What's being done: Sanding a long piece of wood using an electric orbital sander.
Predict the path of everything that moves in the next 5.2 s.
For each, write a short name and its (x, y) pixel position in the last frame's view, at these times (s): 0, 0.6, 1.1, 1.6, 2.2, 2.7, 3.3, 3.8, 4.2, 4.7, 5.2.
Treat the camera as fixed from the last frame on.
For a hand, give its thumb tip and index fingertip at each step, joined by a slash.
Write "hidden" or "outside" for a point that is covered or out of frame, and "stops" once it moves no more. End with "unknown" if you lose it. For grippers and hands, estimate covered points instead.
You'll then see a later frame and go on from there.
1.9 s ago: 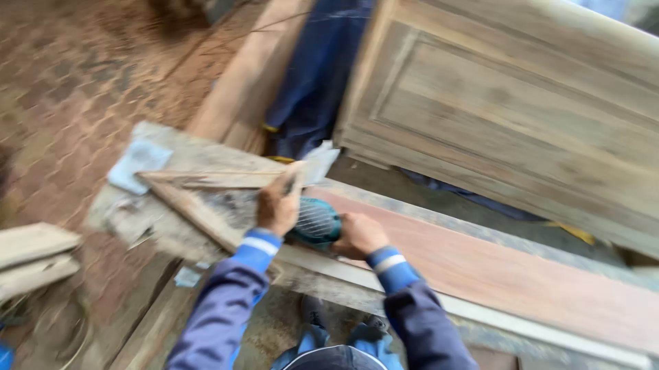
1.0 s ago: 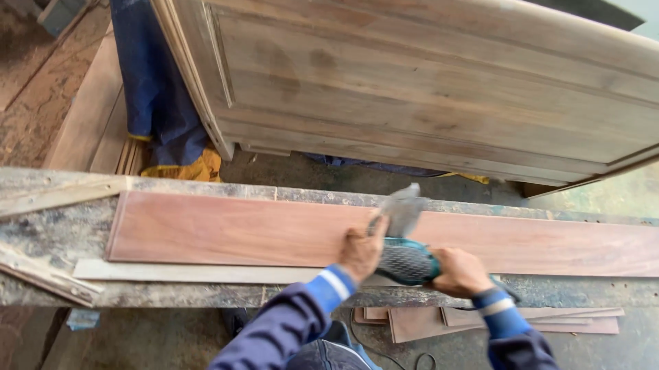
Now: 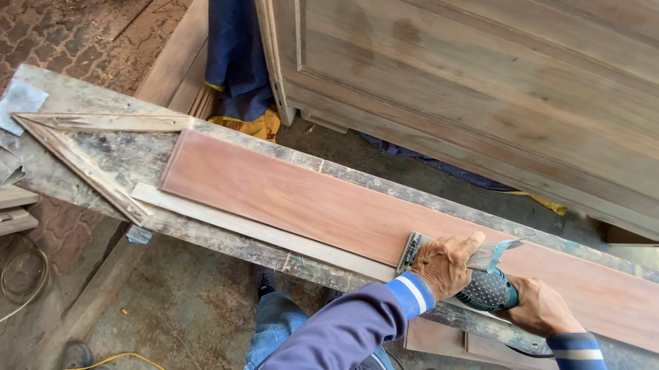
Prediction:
teal electric orbital sander: (480, 288) (424, 266) (380, 258) (316, 237) (261, 219) (212, 203) (179, 185) (257, 211) (306, 234) (251, 216) (183, 187)
putty knife with worn sandpaper pieces: (490, 254) (425, 229) (379, 216) (313, 187) (257, 167) (208, 149) (170, 128) (252, 151) (301, 180) (249, 160) (180, 129)
left hand: (465, 262)/(479, 233) (402, 235)/(415, 209) (360, 230)/(366, 207) (291, 203)/(295, 181) (236, 180)/(240, 162) (191, 161)/(192, 149) (154, 145)/(151, 128) (232, 164)/(234, 154) (283, 196)/(284, 180) (229, 175)/(230, 163) (162, 144)/(166, 130)
right hand: (489, 307)/(500, 293) (434, 285)/(443, 272) (392, 280)/(402, 260) (331, 262)/(341, 239) (276, 242)/(286, 221) (230, 226)/(240, 202) (199, 208)/(210, 189) (268, 235)/(279, 219) (319, 258)/(335, 245) (265, 240)/(278, 224) (202, 211)/(213, 193)

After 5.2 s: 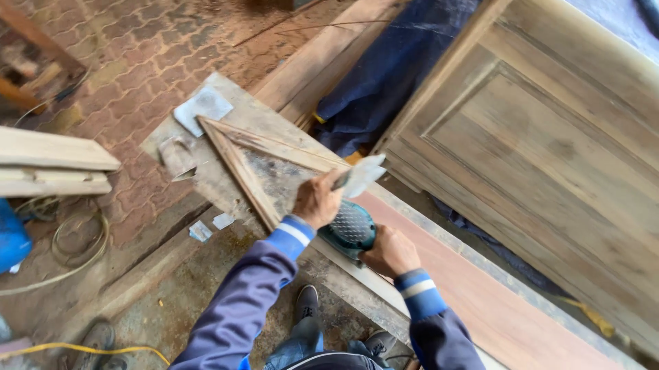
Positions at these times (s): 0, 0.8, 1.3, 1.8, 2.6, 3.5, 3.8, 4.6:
teal electric orbital sander: (348, 227) (492, 327) outside outside (529, 290) (445, 243) (412, 224) (353, 187)
putty knife with worn sandpaper pieces: (361, 175) (507, 278) outside outside (545, 246) (459, 196) (425, 176) (360, 139)
left hand: (342, 183)/(346, 170) (491, 276)/(489, 272) outside (648, 341)/(652, 331) (520, 255)/(522, 238) (432, 203)/(436, 192) (403, 182)/(404, 172) (343, 144)/(343, 136)
right hand: (362, 255)/(369, 238) (521, 362)/(513, 341) outside outside (537, 318)/(542, 304) (457, 273)/(461, 256) (425, 253)/(431, 238) (368, 215)/(374, 203)

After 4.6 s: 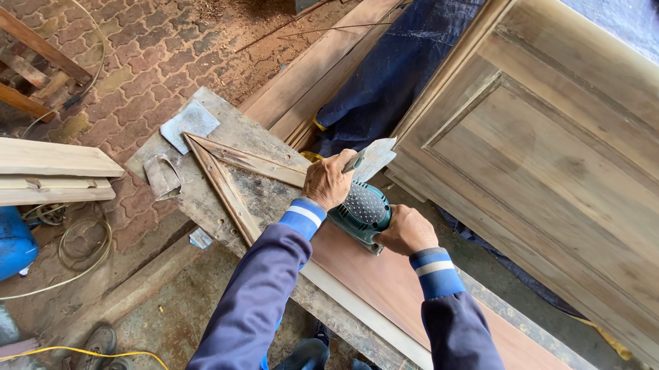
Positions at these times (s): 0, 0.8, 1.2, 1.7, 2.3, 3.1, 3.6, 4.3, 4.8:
teal electric orbital sander: (362, 209) (397, 230) (351, 210) (414, 249) (571, 355) outside outside outside outside
putty knife with worn sandpaper pieces: (371, 159) (417, 187) (366, 163) (433, 202) (593, 310) outside outside outside outside
left hand: (352, 165)/(353, 156) (397, 186)/(394, 186) (351, 164)/(347, 157) (421, 201)/(415, 195) (574, 303)/(572, 299) outside outside outside outside
right hand: (377, 239)/(384, 225) (408, 259)/(418, 248) (373, 237)/(379, 228) (426, 280)/(434, 271) outside outside outside outside outside

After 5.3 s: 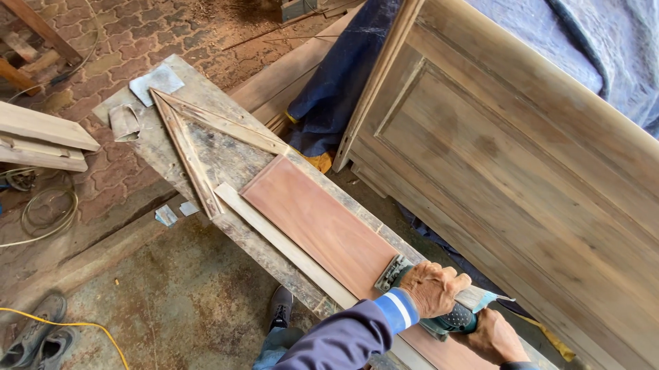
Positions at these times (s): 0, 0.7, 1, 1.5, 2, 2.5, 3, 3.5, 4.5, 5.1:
teal electric orbital sander: (449, 312) (373, 258) (339, 230) (290, 195) (286, 178) (316, 182) (358, 217) (429, 282) outside outside
putty knife with worn sandpaper pieces: (478, 299) (394, 231) (356, 202) (309, 165) (304, 149) (335, 152) (382, 187) (461, 260) outside outside
left hand: (457, 288)/(461, 283) (373, 229)/(380, 218) (336, 200)/(343, 190) (288, 164)/(294, 155) (282, 148)/(289, 138) (314, 151)/(319, 142) (358, 184)/(366, 175) (439, 251)/(446, 243) outside outside
right hand: (452, 332)/(468, 317) (379, 279)/(392, 266) (347, 253)/(360, 242) (300, 217)/(313, 207) (295, 199)/(307, 189) (323, 205)/(336, 196) (363, 240)/(378, 230) (433, 306)/(446, 295) outside outside

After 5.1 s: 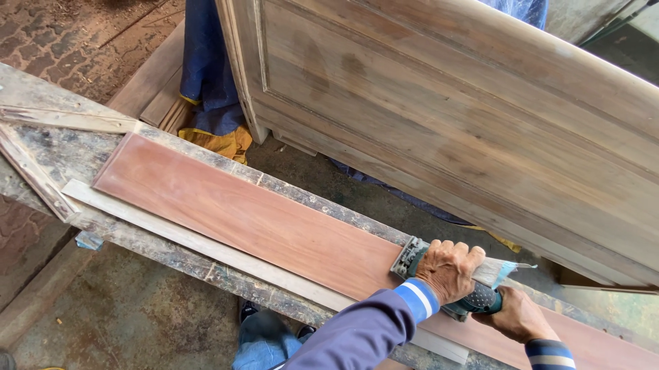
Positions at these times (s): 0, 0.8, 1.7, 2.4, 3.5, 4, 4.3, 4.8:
teal electric orbital sander: (468, 294) (380, 261) (327, 236) (275, 215) (156, 156) (122, 144) (127, 160) (210, 204)
putty knife with worn sandpaper pieces: (496, 271) (399, 230) (338, 203) (282, 179) (160, 117) (124, 102) (126, 118) (211, 164)
left hand: (473, 266)/(474, 257) (376, 231)/(380, 219) (318, 204)/(319, 194) (260, 182)/(263, 170) (140, 125)/(137, 111) (104, 115)/(97, 93) (106, 129)/(101, 110) (188, 169)/(188, 158)
right hand: (476, 317)/(489, 304) (393, 280)/(404, 264) (340, 257)/(353, 244) (289, 236)/(301, 220) (169, 178)/(186, 166) (135, 165)/(154, 158) (144, 181)/(161, 167) (223, 224)/(239, 206)

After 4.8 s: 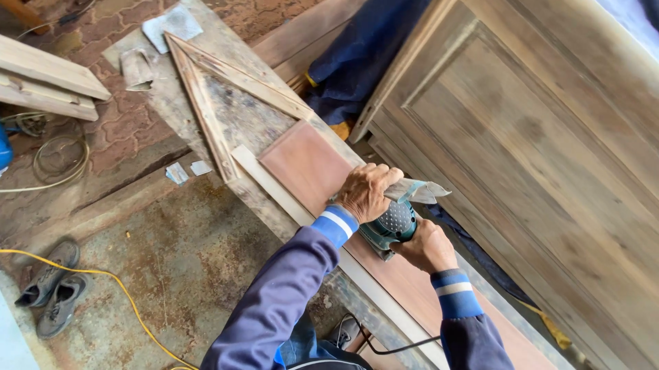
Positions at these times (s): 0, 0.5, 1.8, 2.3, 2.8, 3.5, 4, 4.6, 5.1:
teal electric orbital sander: (390, 223) (477, 300) (526, 358) (480, 314) (434, 276) (370, 224) (324, 189) (289, 166) (302, 191)
putty knife with worn sandpaper pieces: (416, 191) (516, 278) (569, 343) (513, 292) (461, 248) (388, 191) (342, 153) (305, 128) (320, 155)
left hand: (386, 186)/(395, 177) (488, 267)/(493, 258) (536, 332)/(545, 321) (485, 285)/(491, 274) (431, 246)/(439, 233) (362, 189)/(366, 178) (316, 154)/(323, 139) (284, 127)/(283, 118) (296, 154)/(301, 145)
right hand: (393, 246)/(405, 231) (476, 321)/(489, 312) outside/(531, 364) (481, 336)/(492, 323) (437, 298)/(447, 282) (377, 248)/(389, 236) (330, 212)/(343, 207) (298, 190)/(310, 180) (311, 219)/(325, 205)

